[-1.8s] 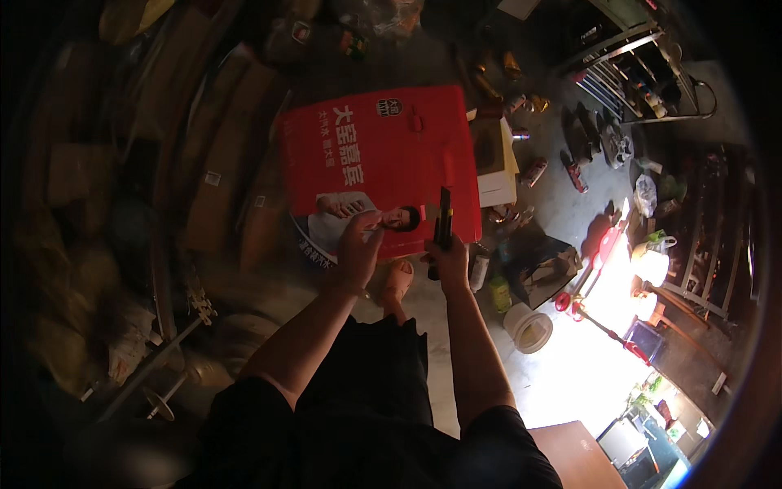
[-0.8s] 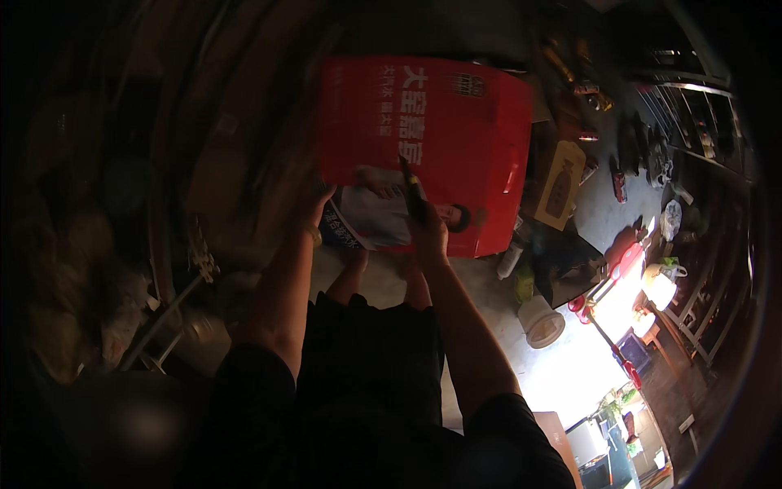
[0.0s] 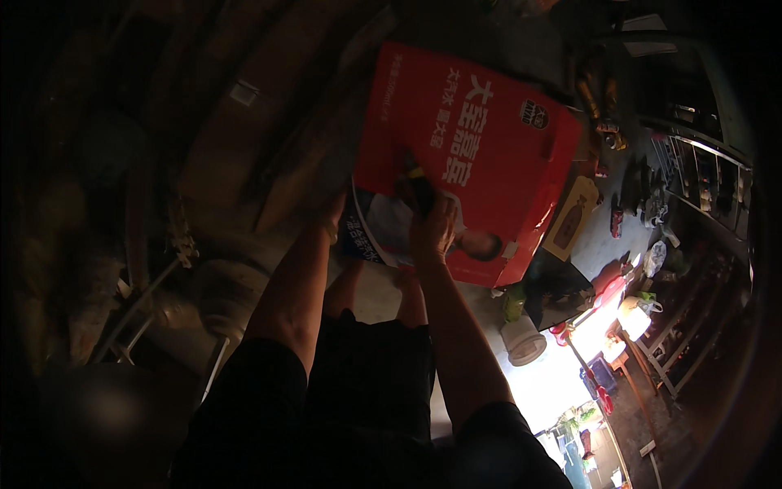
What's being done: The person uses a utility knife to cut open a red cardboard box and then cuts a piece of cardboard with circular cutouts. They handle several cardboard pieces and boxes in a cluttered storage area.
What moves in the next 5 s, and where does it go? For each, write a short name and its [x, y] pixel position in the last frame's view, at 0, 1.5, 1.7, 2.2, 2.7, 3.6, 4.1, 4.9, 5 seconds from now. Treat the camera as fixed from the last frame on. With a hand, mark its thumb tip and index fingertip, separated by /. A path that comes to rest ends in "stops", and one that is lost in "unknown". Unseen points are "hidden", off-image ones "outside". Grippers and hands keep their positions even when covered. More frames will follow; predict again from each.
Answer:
red printed cardboard box: [462, 165] [606, 224] [624, 240] [630, 253] [636, 253] [651, 283] [640, 272] stops
black and yellow utility knife: [415, 183] [619, 267] [637, 277] [641, 281] [641, 282] [649, 305] [634, 297] [628, 290] [626, 282]
left hand: [342, 184]/[339, 194] [578, 288]/[560, 243] [592, 301]/[575, 255] [608, 302]/[609, 253] [614, 298]/[614, 252] [623, 327]/[649, 265] [607, 309]/[630, 260] [606, 296]/[626, 262] [602, 296]/[625, 262]
right hand: [423, 212]/[437, 190] [608, 282]/[608, 273] [618, 293]/[626, 284] [624, 295]/[625, 282] [626, 297]/[627, 285] [633, 325]/[655, 307] [613, 318]/[643, 301] [618, 312]/[631, 301] [615, 308]/[625, 298]

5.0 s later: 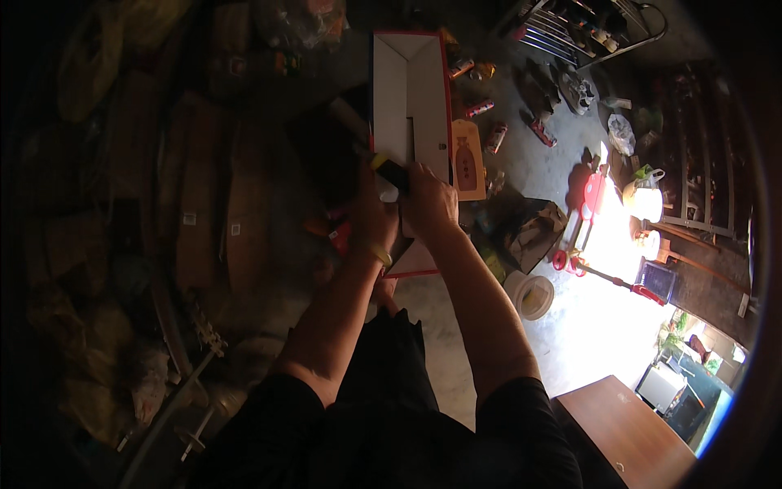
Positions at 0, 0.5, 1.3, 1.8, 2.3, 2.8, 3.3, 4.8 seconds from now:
red printed cardboard box: [411, 149] [412, 150] [404, 150] [397, 151] [407, 148] [414, 147] [409, 150] [331, 255]
black and yellow utility knife: [387, 169] [385, 171] [415, 167] [461, 165] [476, 161] [510, 152] [474, 147] [395, 118]
left hand: [391, 194]/[372, 159] [397, 194]/[379, 173] [386, 201]/[361, 162] [389, 205]/[354, 161] [398, 178]/[385, 130] [369, 173]/[355, 132] [368, 176]/[352, 139] [377, 296]/[361, 237]
right hand: [405, 193]/[412, 178] [402, 185]/[412, 176] [429, 190]/[428, 164] [453, 188]/[449, 163] [459, 178]/[458, 165] [486, 172]/[484, 150] [469, 168]/[477, 158] [431, 217]/[454, 166]

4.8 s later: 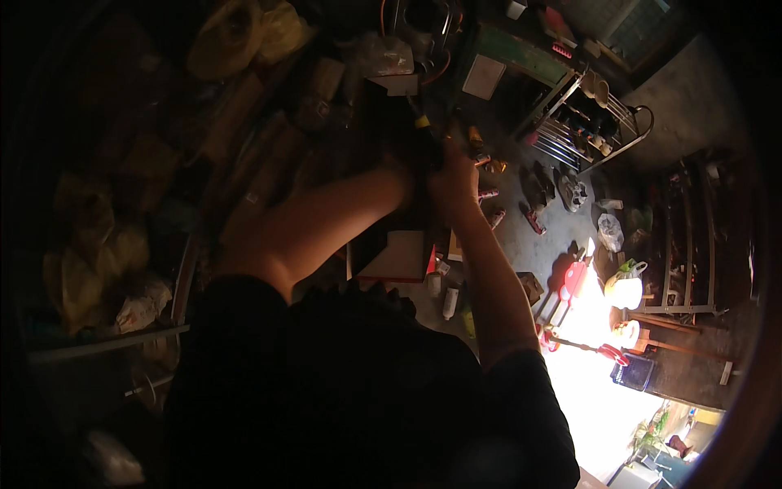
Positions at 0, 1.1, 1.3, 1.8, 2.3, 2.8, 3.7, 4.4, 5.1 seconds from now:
red printed cardboard box: [393, 177] [383, 196] [388, 199] [388, 204] [382, 186] [361, 168] [372, 208] [370, 211] [354, 203]
black and yellow utility knife: [426, 134] [424, 166] [441, 172] [438, 187] [390, 176] [368, 181] [436, 179] [446, 206] [399, 207]
left hand: [402, 207]/[401, 186] [385, 179]/[384, 158] [371, 164]/[370, 143] [365, 152]/[362, 130] [392, 172]/[389, 155] [385, 167]/[380, 154] [360, 160]/[357, 157] [325, 171]/[321, 170] [332, 192]/[336, 178]
right hand: [430, 162]/[439, 151] [419, 195]/[429, 177] [428, 196]/[440, 180] [428, 200]/[434, 187] [391, 198]/[397, 178] [378, 205]/[380, 179] [422, 203]/[425, 196] [429, 220]/[435, 213] [387, 221]/[399, 208]

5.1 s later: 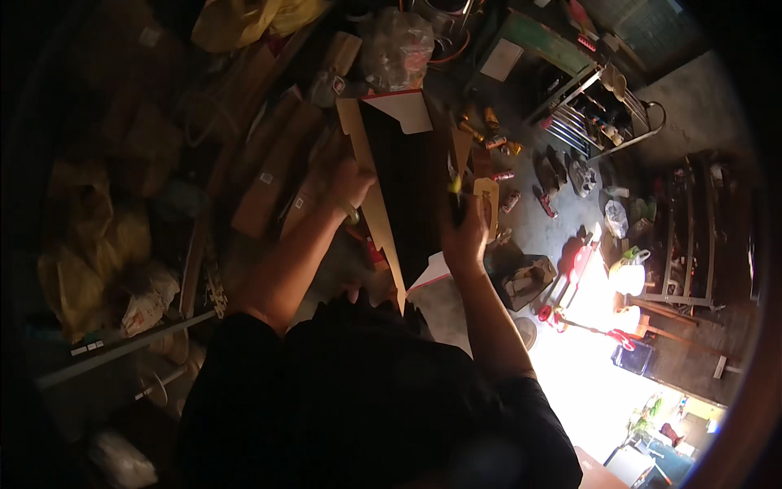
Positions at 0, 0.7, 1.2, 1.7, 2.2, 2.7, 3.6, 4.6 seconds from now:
red printed cardboard box: [403, 189] [433, 217] [448, 212] [434, 209] [407, 195] [384, 223] [372, 222] [364, 206]
black and yellow utility knife: [456, 196] hidden hidden [426, 201] [433, 217] [395, 152] [438, 84] [448, 174]
left hand: [375, 176]/[378, 161] [405, 227]/[402, 225] [427, 228]/[426, 230] [417, 211]/[418, 213] [381, 186]/[381, 186] [368, 209]/[365, 214] [355, 220]/[357, 220] [336, 210]/[337, 202]
right hand: [443, 211]/[455, 197] [407, 192]/[415, 184] [421, 208]/[428, 198] [425, 213]/[430, 201] [426, 239]/[443, 214] [399, 188]/[422, 166] [413, 118]/[457, 110] [428, 207]/[442, 175]

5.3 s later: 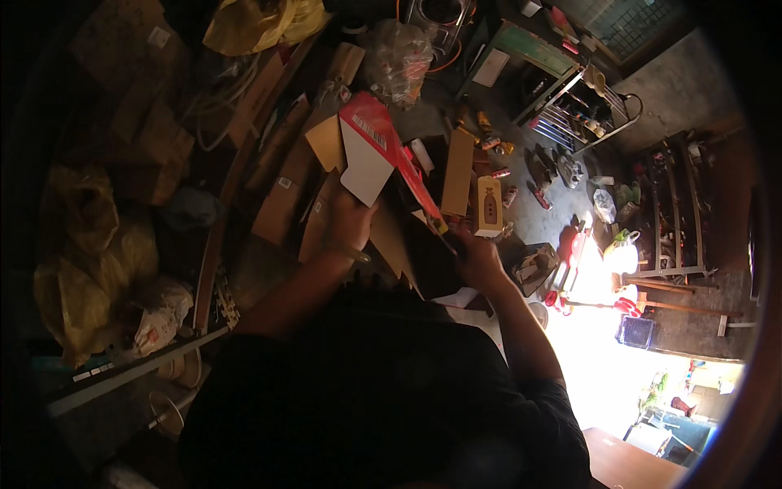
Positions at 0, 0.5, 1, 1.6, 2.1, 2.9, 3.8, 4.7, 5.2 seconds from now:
red printed cardboard box: [391, 196] [383, 207] [389, 210] [434, 216] [444, 230] [431, 243] [425, 246] [399, 309] [398, 306]
black and yellow utility knife: [445, 235] [412, 264] [492, 264] [544, 314] [527, 322] [537, 340] [525, 342] [452, 432] [418, 422]
left hand: [376, 198]/[372, 181] [376, 210]/[365, 192] [379, 226]/[375, 217] [398, 235]/[392, 214] [423, 252]/[416, 239] [406, 254]/[397, 246] [407, 294]/[406, 272] [407, 270]/[410, 264] [390, 255]/[394, 255]
right hand: [453, 250]/[453, 231] [421, 281]/[420, 261] [487, 280]/[492, 270] [551, 303]/[537, 306] [528, 338]/[541, 322] [544, 347]/[550, 337] [510, 349]/[514, 335] [432, 426]/[440, 422] [401, 408]/[413, 412]

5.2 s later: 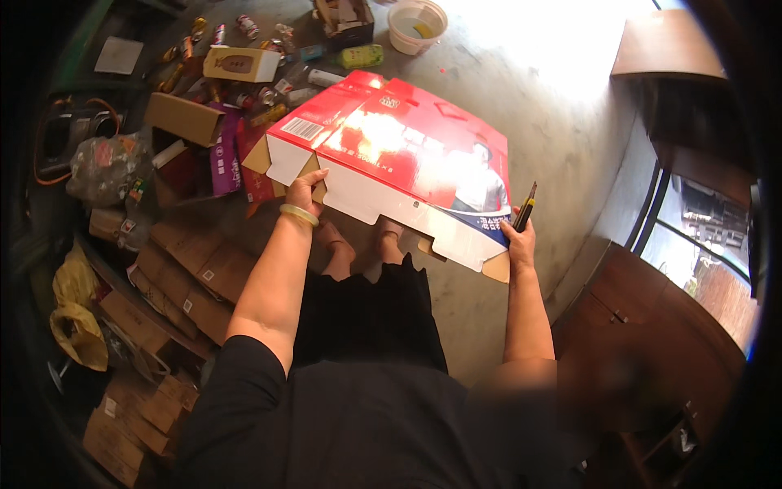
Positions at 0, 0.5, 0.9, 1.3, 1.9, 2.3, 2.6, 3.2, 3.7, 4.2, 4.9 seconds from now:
red printed cardboard box: [391, 159] [403, 148] [422, 137] [421, 123] stops
black and yellow utility knife: [525, 210] [508, 210] [479, 209] [422, 195] [355, 181] [303, 186] [284, 184] [206, 157] [200, 149] [202, 143] [207, 182]
long brown cardboard insert: [183, 119] [183, 119] [183, 119] [183, 119] [183, 119] [183, 119] [183, 119] [183, 119] [183, 119] [177, 127] [170, 168]
left hand: [323, 170]/[326, 162] [334, 159]/[337, 155] [343, 167]/[334, 171] [339, 197]/[331, 194] [310, 210]/[304, 203] [294, 227]/[290, 222] [273, 212]/[270, 207] [205, 207]/[208, 204] [207, 206]/[212, 203] [201, 204]/[206, 202] [169, 184]/[179, 175]
right hand: [502, 221]/[512, 208] [485, 218]/[497, 208] [471, 217]/[481, 210] [417, 207]/[425, 198] [351, 199]/[357, 190] [300, 202]/[303, 193] [278, 198]/[284, 191] [206, 174]/[210, 168] [195, 154]/[199, 149] [196, 146]/[200, 142] [202, 187]/[205, 182]

